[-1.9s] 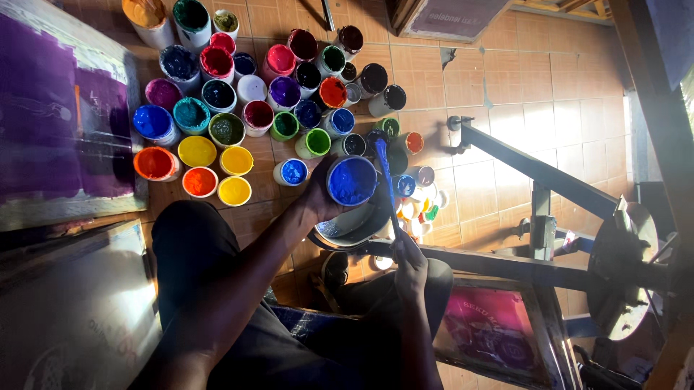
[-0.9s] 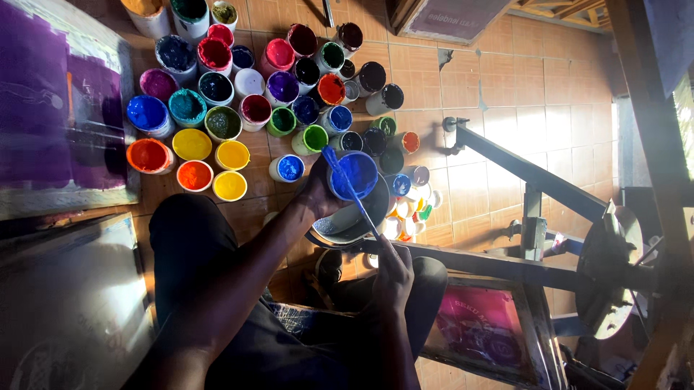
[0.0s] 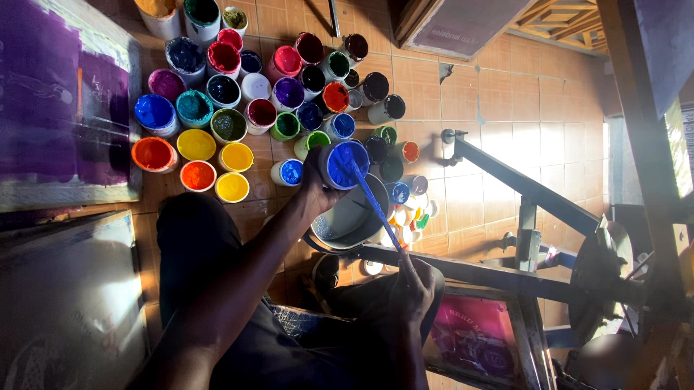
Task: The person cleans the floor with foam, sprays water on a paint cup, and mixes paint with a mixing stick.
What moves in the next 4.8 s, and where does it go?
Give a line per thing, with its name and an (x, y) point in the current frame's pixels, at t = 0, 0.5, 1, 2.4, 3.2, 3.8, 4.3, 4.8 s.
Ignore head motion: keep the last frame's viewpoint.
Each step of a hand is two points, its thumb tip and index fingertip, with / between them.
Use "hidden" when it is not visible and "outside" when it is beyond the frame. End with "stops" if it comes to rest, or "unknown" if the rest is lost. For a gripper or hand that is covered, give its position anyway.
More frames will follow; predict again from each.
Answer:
white cup of blue paint: (345, 166) (348, 168) (351, 174) (348, 165) (347, 167) (349, 169) (344, 167) (307, 186)
blue-coated mixing stick: (378, 211) (396, 222) (363, 185) (383, 222) (375, 218) (378, 223) (396, 229) (406, 142)
left hand: (322, 141)/(349, 151) (325, 144)/(348, 149) (330, 150)/(343, 160) (321, 139)/(337, 149) (320, 142)/(340, 152) (325, 144)/(346, 152) (318, 139)/(344, 148) (291, 155)/(298, 167)
right hand: (406, 264)/(404, 250) (414, 277)/(417, 260) (374, 247)/(381, 231) (412, 285)/(410, 271) (400, 283)/(400, 263) (402, 290)/(396, 269) (413, 288)/(408, 273) (398, 207)/(391, 201)

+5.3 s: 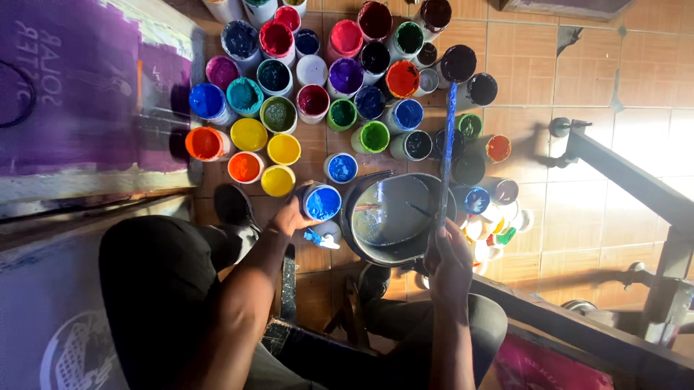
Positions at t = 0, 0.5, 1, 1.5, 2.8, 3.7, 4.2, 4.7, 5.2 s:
blue-coated mixing stick: (447, 160) (433, 161) (440, 161) (350, 212) (337, 200) (339, 216) stops
left hand: (327, 210)/(308, 175) (304, 178)/(309, 193) (303, 180)/(313, 189) (307, 194)/(316, 197) (310, 188)/(302, 193) (303, 191)/(313, 187) (313, 186)/(318, 193) (302, 186)/(311, 189) (304, 185)/(310, 191)
right hand: (441, 227)/(435, 217) (431, 225)/(428, 212) (438, 227)/(434, 216) (389, 243)/(376, 228) (361, 212)/(354, 208) (371, 251)/(355, 235) (373, 230)/(368, 228) (372, 245)/(357, 226) (380, 244)/(367, 228)

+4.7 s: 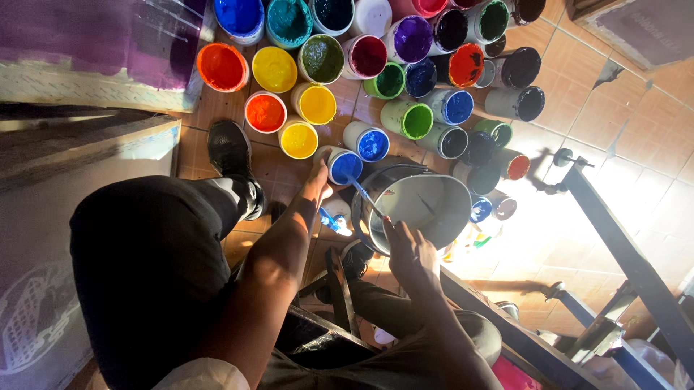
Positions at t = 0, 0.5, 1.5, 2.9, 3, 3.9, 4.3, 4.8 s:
blue-coated mixing stick: (369, 200) (374, 207) (365, 207) (358, 200) (353, 200) (404, 205) (459, 217) (446, 214)
left hand: (325, 153)/(330, 156) (327, 152)/(326, 158) (322, 148)/(323, 152) (315, 145)/(328, 157) (312, 147)/(327, 158) (310, 179)/(300, 179) (361, 129)/(350, 144) (365, 114)/(352, 118)
right hand: (397, 247)/(386, 223) (408, 250)/(398, 229) (395, 249)/(385, 230) (382, 241)/(377, 225) (379, 247)/(372, 224) (427, 259)/(425, 241) (473, 286)/(468, 270) (471, 278)/(470, 265)

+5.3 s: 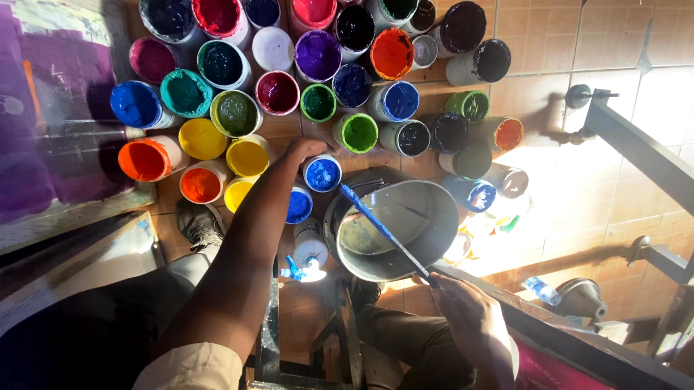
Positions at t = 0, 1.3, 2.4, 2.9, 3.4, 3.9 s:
white cup of blue paint: (322, 173) (327, 236) outside outside (301, 324) (297, 314)
blue-coated mixing stick: (386, 233) (377, 331) outside (480, 375) (368, 189) (363, 173)
left hand: (329, 150)/(316, 158) (320, 221)/(315, 188) (309, 335)/(336, 339) (323, 339)/(350, 341) (260, 273)/(304, 261) (251, 267)/(298, 253)
right hand: (438, 298)/(434, 279) (402, 367)/(395, 348) outside outside/(354, 379) (328, 284)/(338, 262) (301, 265)/(311, 256)

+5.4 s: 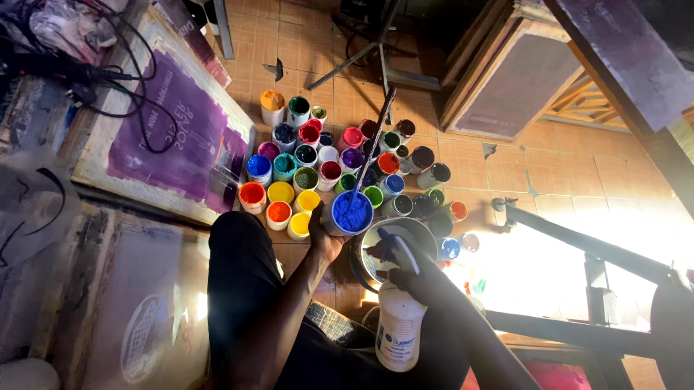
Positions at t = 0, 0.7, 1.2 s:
right hand: (386, 273)/(384, 233) (371, 263)/(373, 254) (363, 247)/(374, 250)

